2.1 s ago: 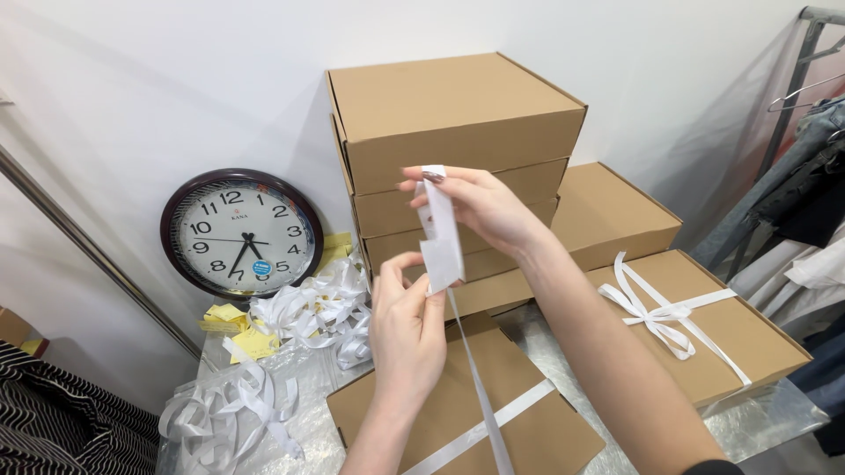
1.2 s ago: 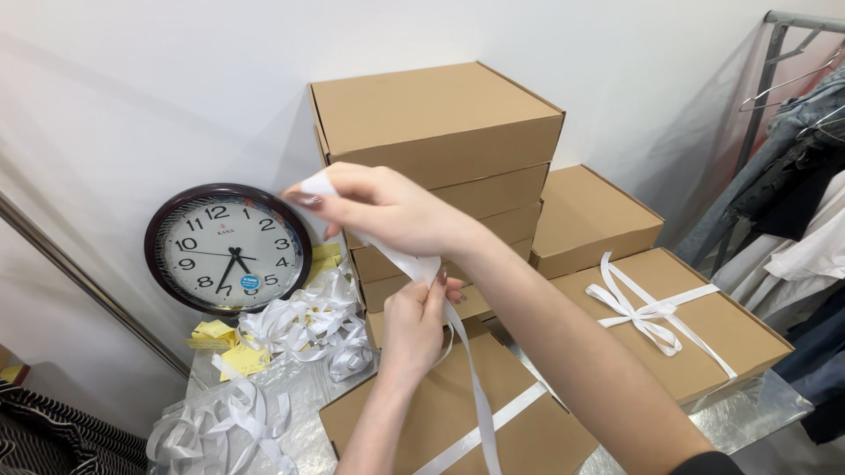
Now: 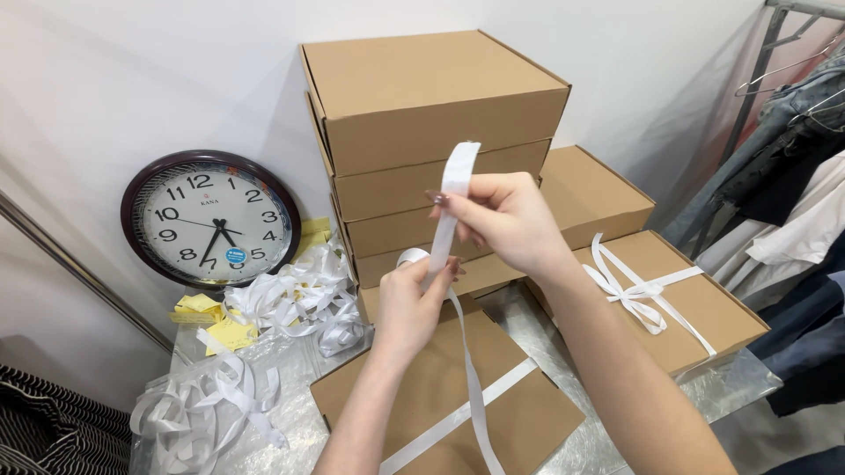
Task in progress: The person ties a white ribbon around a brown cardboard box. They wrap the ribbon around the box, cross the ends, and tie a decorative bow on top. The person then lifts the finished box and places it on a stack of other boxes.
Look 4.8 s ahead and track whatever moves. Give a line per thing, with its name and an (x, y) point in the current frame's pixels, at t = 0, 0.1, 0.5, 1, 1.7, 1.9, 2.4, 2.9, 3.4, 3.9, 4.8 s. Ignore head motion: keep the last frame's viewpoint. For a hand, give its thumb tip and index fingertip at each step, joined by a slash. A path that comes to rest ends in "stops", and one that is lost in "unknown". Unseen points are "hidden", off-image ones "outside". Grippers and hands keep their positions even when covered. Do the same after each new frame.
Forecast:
white satin ribbon: (446, 280) (446, 279) (447, 278) (429, 275) (435, 291) (443, 301) (438, 305) (455, 326) (460, 351) (448, 374) (452, 377)
left hand: (453, 263)/(460, 272) (450, 269)/(457, 272) (443, 281)/(446, 269) (427, 281)/(432, 277) (436, 259)/(421, 284) (427, 265)/(420, 288) (435, 295)/(421, 312) (407, 295)/(406, 306) (376, 354)/(362, 377) (362, 420)/(343, 444) (372, 459)/outside
right hand: (440, 198)/(439, 216) (449, 195)/(446, 214) (471, 185)/(462, 203) (492, 159)/(479, 176) (435, 354)/(426, 332) (424, 341)/(440, 323) (431, 318)/(428, 320) (483, 348)/(476, 359) (559, 338)/(576, 352) (545, 331)/(559, 343) (532, 316)/(549, 328)

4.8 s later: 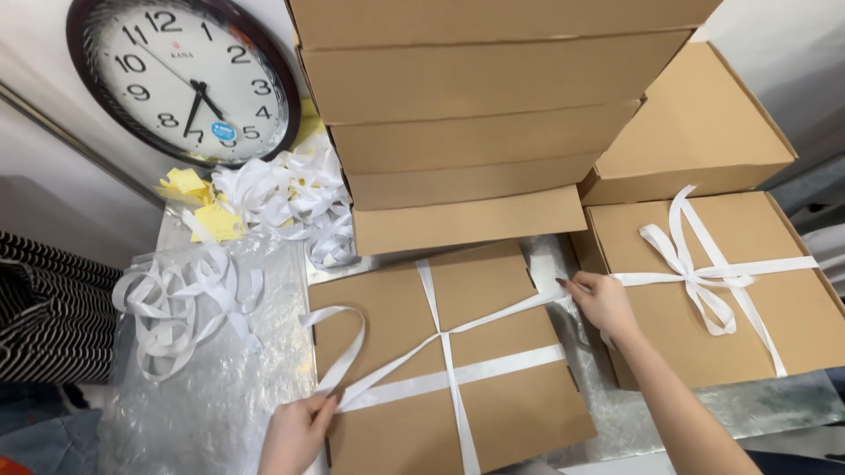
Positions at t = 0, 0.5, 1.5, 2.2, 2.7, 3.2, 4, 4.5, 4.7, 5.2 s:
white satin ribbon: (444, 334) (443, 337) (420, 345) (422, 340) (429, 329) (431, 319) (433, 310) (429, 309) (427, 306) (424, 299)
left hand: (337, 401)/(327, 425) (341, 397)/(316, 427) (232, 394)/(255, 371) (302, 388)/(254, 348) (400, 333)/(414, 320) (425, 327)/(434, 318) (424, 327)/(433, 308) (394, 304)/(397, 314) (395, 319)/(395, 321) (378, 300)/(375, 313)
right hand: (563, 282)/(579, 301) (549, 280)/(558, 266) (401, 352)/(404, 355) (400, 344)/(405, 354) (418, 323)/(418, 330) (425, 313)/(424, 318) (425, 299)/(426, 303) (421, 305)/(419, 305) (422, 295)/(416, 299) (424, 291)/(412, 289)

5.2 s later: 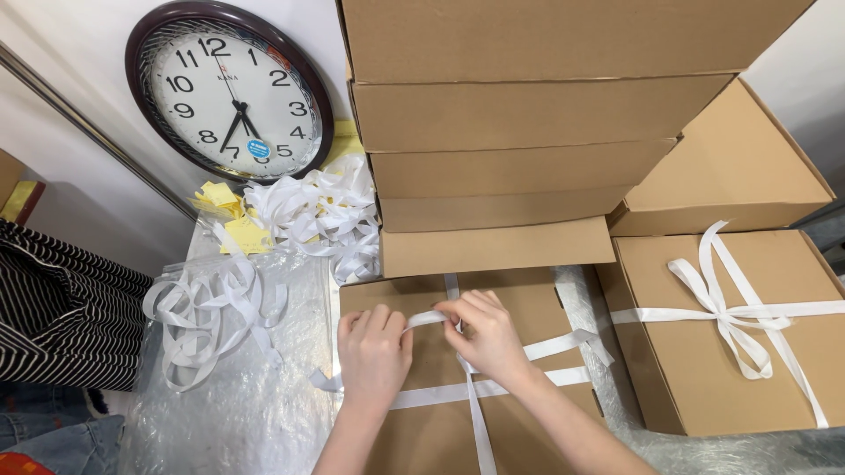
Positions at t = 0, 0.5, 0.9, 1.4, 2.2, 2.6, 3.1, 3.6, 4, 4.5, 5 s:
white satin ribbon: (449, 325) (450, 333) (452, 335) (454, 341) (470, 351) (472, 343) (468, 333) (468, 332) (465, 339) (464, 347) (470, 350)
left hand: (402, 323)/(399, 336) (398, 313)/(400, 326) (417, 321)/(428, 311) (456, 330)/(456, 346) (458, 319)/(460, 349) (471, 317)/(470, 353) (461, 312)/(465, 346) (462, 313)/(469, 346) (434, 312)/(439, 338) (442, 306)/(431, 334) (451, 312)/(439, 330)
right hand: (449, 317)/(437, 315) (434, 310)/(423, 318) (432, 320)/(436, 324) (442, 313)/(439, 317) (499, 356)/(506, 359) (494, 312)/(505, 320) (492, 297)/(483, 331) (473, 326)/(480, 345) (482, 323)/(470, 336) (481, 336)/(482, 361) (488, 360)/(485, 379)

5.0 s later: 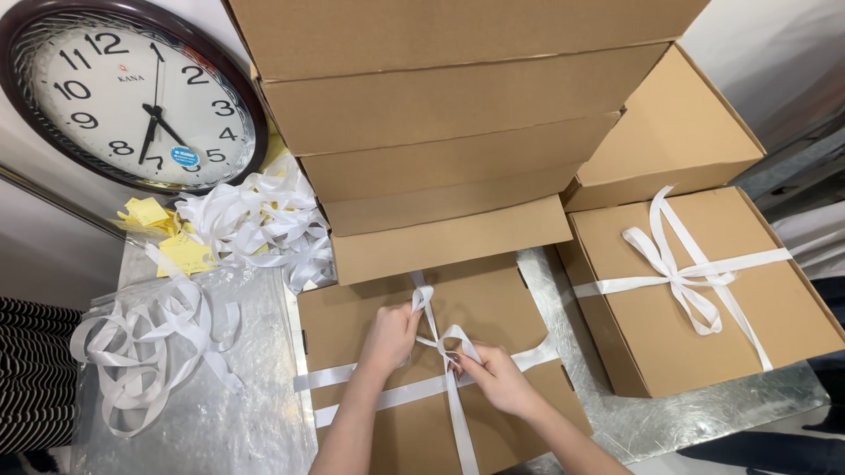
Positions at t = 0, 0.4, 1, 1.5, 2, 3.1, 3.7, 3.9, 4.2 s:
left hand: (417, 308)/(407, 328) (419, 310)/(410, 328) (419, 306)/(409, 330) (407, 301)/(408, 333) (428, 337)/(449, 344) (417, 340)/(419, 341) (425, 345)/(417, 345) (416, 337)/(428, 324) (436, 341)/(432, 347)
right hand: (458, 355)/(457, 374) (460, 354)/(460, 375) (442, 343)/(452, 371) (437, 331)/(442, 353) (444, 344)/(434, 346) (438, 339)/(440, 332) (439, 321)/(443, 336) (435, 318)/(441, 335) (432, 317)/(440, 332)

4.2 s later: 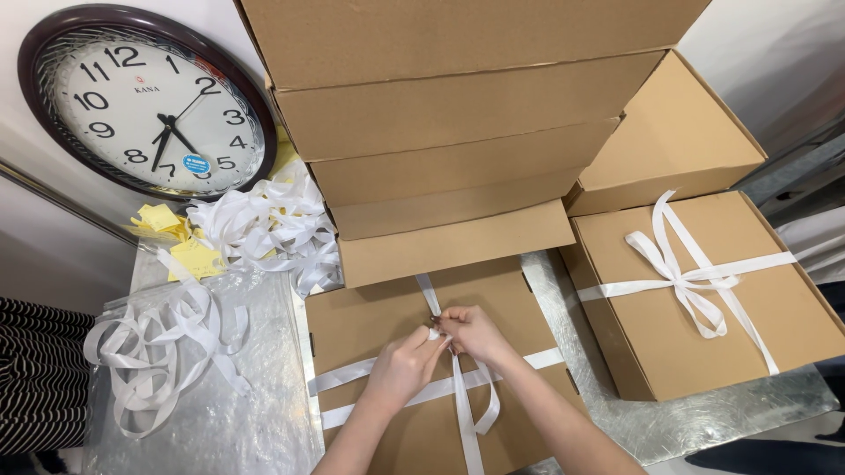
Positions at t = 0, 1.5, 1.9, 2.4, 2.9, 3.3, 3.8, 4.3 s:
white satin ribbon: (441, 335) (450, 339) (452, 348) (454, 348) (456, 346) (455, 348) stops
left hand: (442, 342)/(438, 348) (410, 319)/(418, 330) (392, 328)/(384, 345) (391, 328)/(380, 348) (401, 338)/(399, 338) (376, 308)/(363, 277) (454, 376)/(462, 359) (456, 378)/(465, 368)
right hand: (437, 319)/(446, 334) (478, 343)/(481, 357) (512, 353)/(518, 367) (520, 357)/(525, 371) (518, 343)/(523, 361) (516, 354)/(519, 369) (466, 391)/(470, 394) (476, 378)/(483, 367)

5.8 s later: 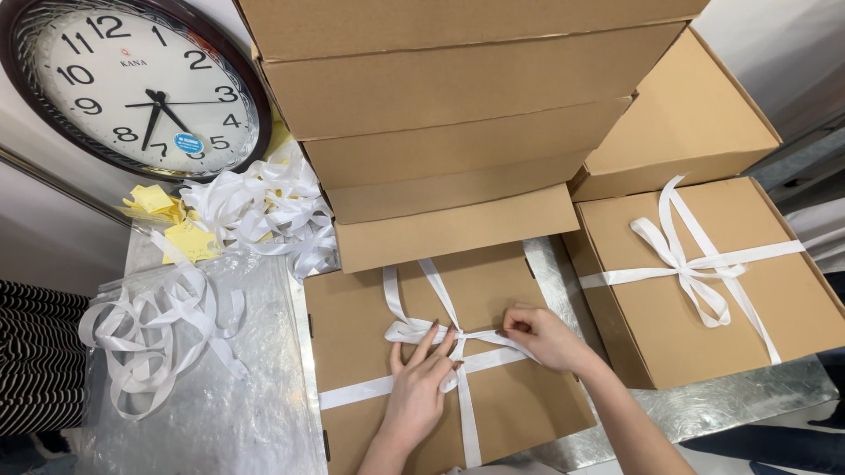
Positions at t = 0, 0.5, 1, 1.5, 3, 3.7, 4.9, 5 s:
left hand: (445, 370)/(453, 376) (439, 372)/(446, 379) (433, 374)/(443, 380) (439, 374)/(444, 379) (413, 360)/(409, 335) (398, 328)/(404, 338) (400, 325)/(393, 300) (402, 300)/(391, 291)
right hand: (506, 332)/(516, 340) (515, 331)/(524, 338) (523, 327)/(533, 335) (531, 321)/(537, 330) (453, 376)/(467, 395) (462, 373)/(490, 396) (486, 364)/(488, 365) (485, 360)/(485, 351)

